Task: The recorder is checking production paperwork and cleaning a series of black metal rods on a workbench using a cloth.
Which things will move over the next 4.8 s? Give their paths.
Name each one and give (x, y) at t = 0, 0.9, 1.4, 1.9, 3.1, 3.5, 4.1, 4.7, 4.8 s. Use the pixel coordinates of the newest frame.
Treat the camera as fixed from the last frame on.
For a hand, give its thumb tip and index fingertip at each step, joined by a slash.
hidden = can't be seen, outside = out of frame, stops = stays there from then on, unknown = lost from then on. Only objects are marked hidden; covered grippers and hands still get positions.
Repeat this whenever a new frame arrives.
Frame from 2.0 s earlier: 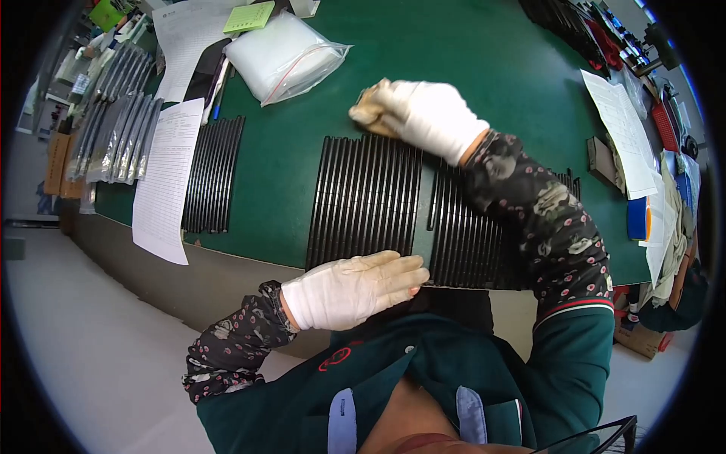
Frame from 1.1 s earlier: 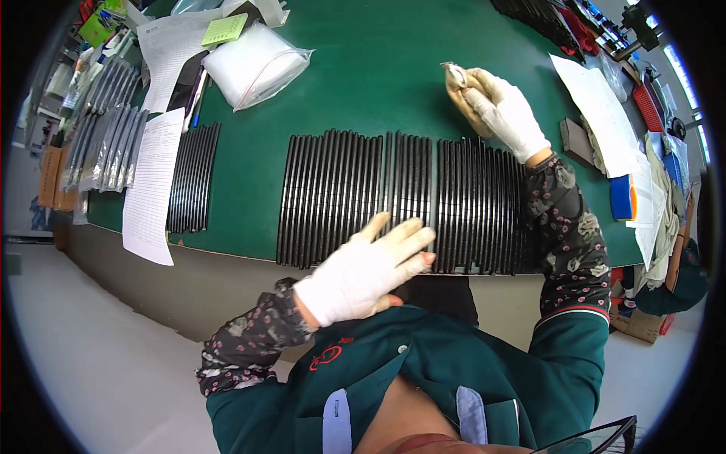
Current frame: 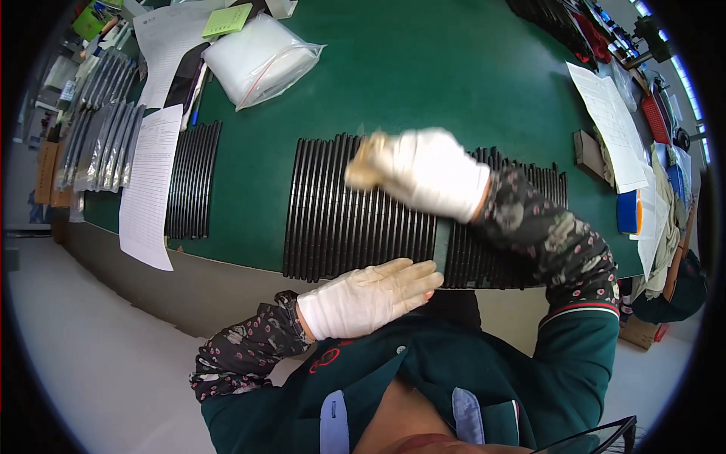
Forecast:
stained beige cloth: (366, 162) (515, 112) (436, 155) (401, 253) (456, 265) (453, 238) (444, 239) (548, 130) (563, 142)
row of black metal rods: (391, 218) (421, 212) (416, 215) (406, 203) (432, 214) (424, 214) (417, 211) (446, 216) (448, 216)
left hand: (397, 309)/(424, 292) (454, 321)/(497, 287) (419, 317)/(465, 291) (429, 309)/(463, 292) (454, 327)/(491, 292) (461, 307)/(490, 289) (460, 307)/(488, 285) (474, 331)/(522, 294) (504, 326)/(549, 289)
right hand: (372, 177)/(365, 161) (520, 109)/(519, 90) (425, 165)/(442, 155) (410, 244)/(415, 228) (473, 239)/(471, 225) (457, 245)/(458, 230) (450, 229)/(457, 214) (547, 136)/(550, 125) (565, 146)/(569, 134)

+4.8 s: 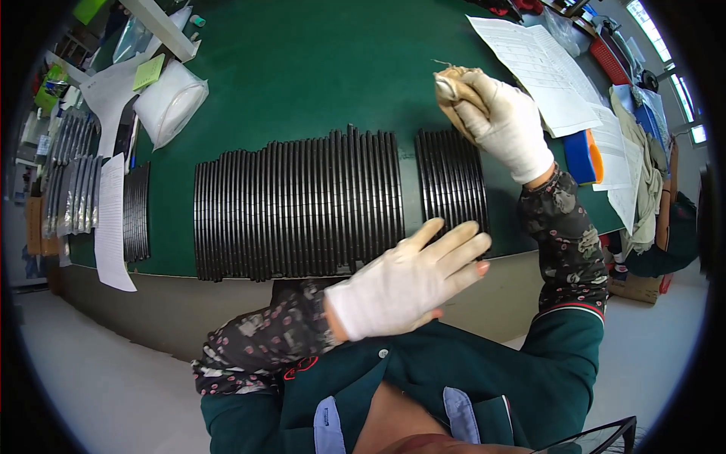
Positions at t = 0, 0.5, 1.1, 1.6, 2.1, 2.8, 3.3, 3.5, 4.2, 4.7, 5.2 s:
stained beige cloth: (454, 96) (419, 224) (377, 154) (366, 181) (521, 146) (426, 134) (412, 214) (427, 98) (491, 104) (469, 167) (459, 204)
row of black metal rods: (338, 204) (342, 205) (337, 210) (330, 212) (343, 205) (337, 208) (334, 208) (335, 207) (348, 200) (364, 215) (365, 220)
left hand: (434, 313)/(478, 265) (416, 314)/(458, 273) (417, 297)/(455, 276) (411, 314)/(457, 280) (473, 302)/(510, 258) (432, 301)/(473, 262) (430, 304)/(472, 267) (432, 298)/(474, 261) (430, 290)/(486, 257) (449, 170)/(467, 142) (443, 169)/(462, 147)
right hand: (457, 100)/(460, 85) (430, 216)/(435, 203) (377, 196)/(385, 180) (362, 199)/(366, 182) (518, 132)/(516, 125) (429, 163)/(428, 149) (418, 216)/(422, 203) (424, 107)/(422, 82) (490, 104)/(494, 81) (474, 183)/(478, 158) (465, 234)/(467, 213)

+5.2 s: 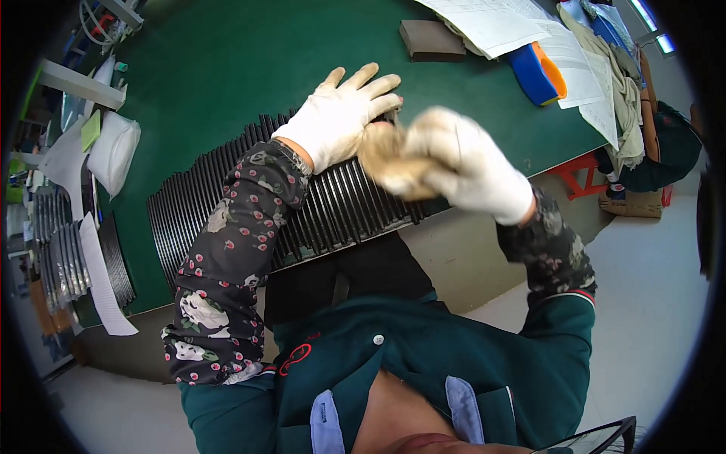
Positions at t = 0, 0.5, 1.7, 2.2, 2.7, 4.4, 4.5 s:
stained beige cloth: (390, 159) (348, 179) (391, 225) (412, 236) (345, 169) (328, 154) (319, 154)
row of black metal rods: (312, 202) (308, 210) (315, 207) (315, 208) (317, 215) (276, 204) (277, 204)
left hand: (379, 127)/(394, 98) (383, 126)/(394, 98) (393, 128)/(395, 98) (390, 125)/(394, 97) (394, 125)/(397, 96) (334, 125)/(342, 66) (323, 132)/(331, 73)
right hand: (408, 189)/(399, 166) (371, 202)/(357, 185) (413, 226)/(400, 218) (432, 242)/(419, 228) (374, 205)/(357, 192) (345, 170)/(319, 123) (335, 167)/(308, 116)

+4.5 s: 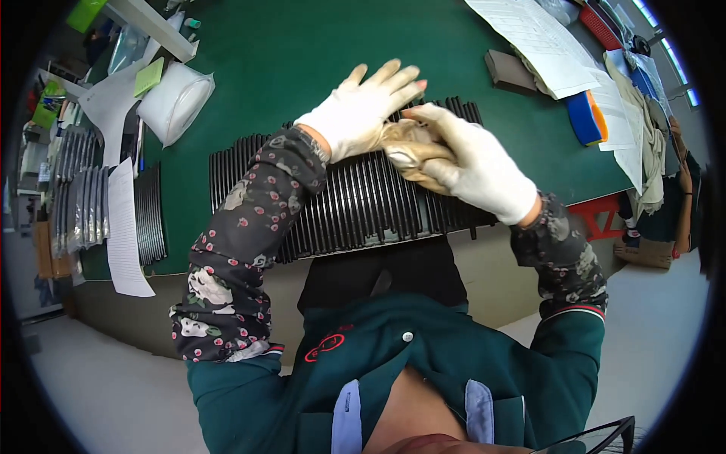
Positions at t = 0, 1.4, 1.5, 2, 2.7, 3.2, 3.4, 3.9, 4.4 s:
stained beige cloth: (413, 152) (344, 231) (343, 213) (403, 251) (437, 269) (410, 232) (358, 173) (298, 205) (319, 304)
row of black metal rods: (346, 193) (358, 182) (359, 178) (359, 197) (371, 182) (351, 186) (335, 197) (341, 211) (344, 198)
left hand: (404, 134)/(422, 81) (418, 134)/(428, 93) (419, 134)/(429, 92) (415, 136)/(424, 94) (379, 269)/(369, 160) (346, 216)/(353, 149) (314, 168)/(333, 120) (334, 159)/(351, 117) (340, 159)/(356, 120)
right hand: (424, 167)/(410, 115) (379, 266)/(366, 256) (366, 244)/(354, 233) (432, 250)/(406, 247) (453, 293)/(436, 275) (430, 253)/(408, 224) (375, 193)/(354, 162) (325, 230)/(303, 220) (327, 290)/(312, 280)

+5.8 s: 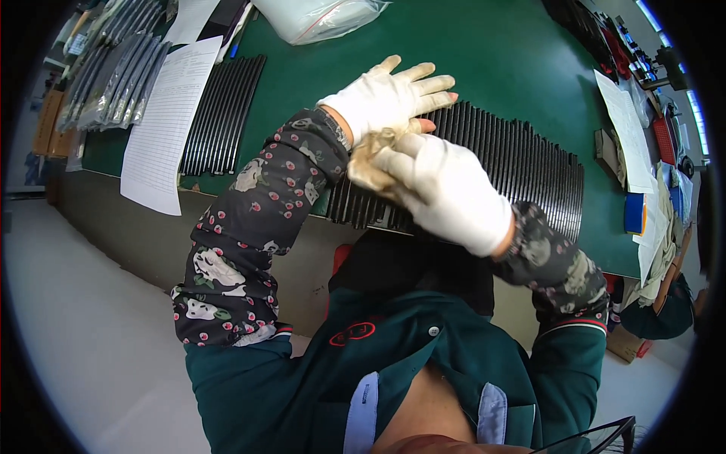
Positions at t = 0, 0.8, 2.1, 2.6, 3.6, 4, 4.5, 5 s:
stained beige cloth: (374, 162) (381, 154) (337, 151) (327, 140) (366, 155) (371, 147) stops
row of black metal rods: (482, 159) (467, 164) (492, 169) stops
left hand: (422, 123)/(449, 94) (392, 95)/(426, 66) (271, 282)/(260, 262) (319, 334)/(306, 324) (328, 332)/(324, 330) (338, 328)/(334, 331) (323, 342)/(317, 337) (240, 283)/(234, 275)
right hand: (392, 209)/(377, 189) (391, 179)/(377, 151) (339, 169)/(332, 151) (330, 152)/(325, 130) (351, 121)/(357, 80) (280, 284)/(272, 262) (249, 308)/(248, 300) (295, 229)/(299, 226)

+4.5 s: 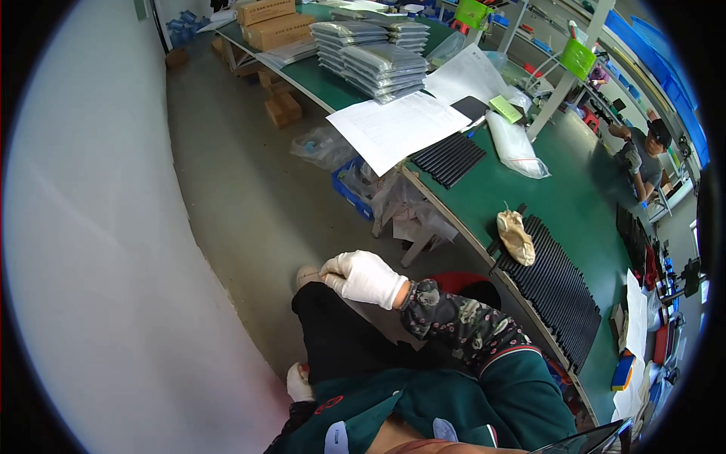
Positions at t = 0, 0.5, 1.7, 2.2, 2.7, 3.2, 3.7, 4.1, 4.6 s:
single black metal rod: (346, 269) (346, 269) (346, 269) (340, 270) (350, 272) (369, 276) (415, 284) (493, 188) hidden
left hand: (301, 372)/(298, 365) (298, 267)/(299, 258) (288, 255)/(296, 254) (288, 256)/(296, 254) (325, 252)/(321, 247) (364, 330)/(370, 304) (361, 292)/(357, 293) (453, 195)/(444, 194) (436, 194)/(433, 186)
right hand: (325, 280)/(325, 276) (356, 272)/(359, 273) (356, 282)/(365, 284) (344, 273)/(350, 274) (330, 275)/(337, 278) (361, 330)/(371, 325) (568, 339)/(568, 340) (588, 352)/(587, 353) (584, 352)/(584, 353)

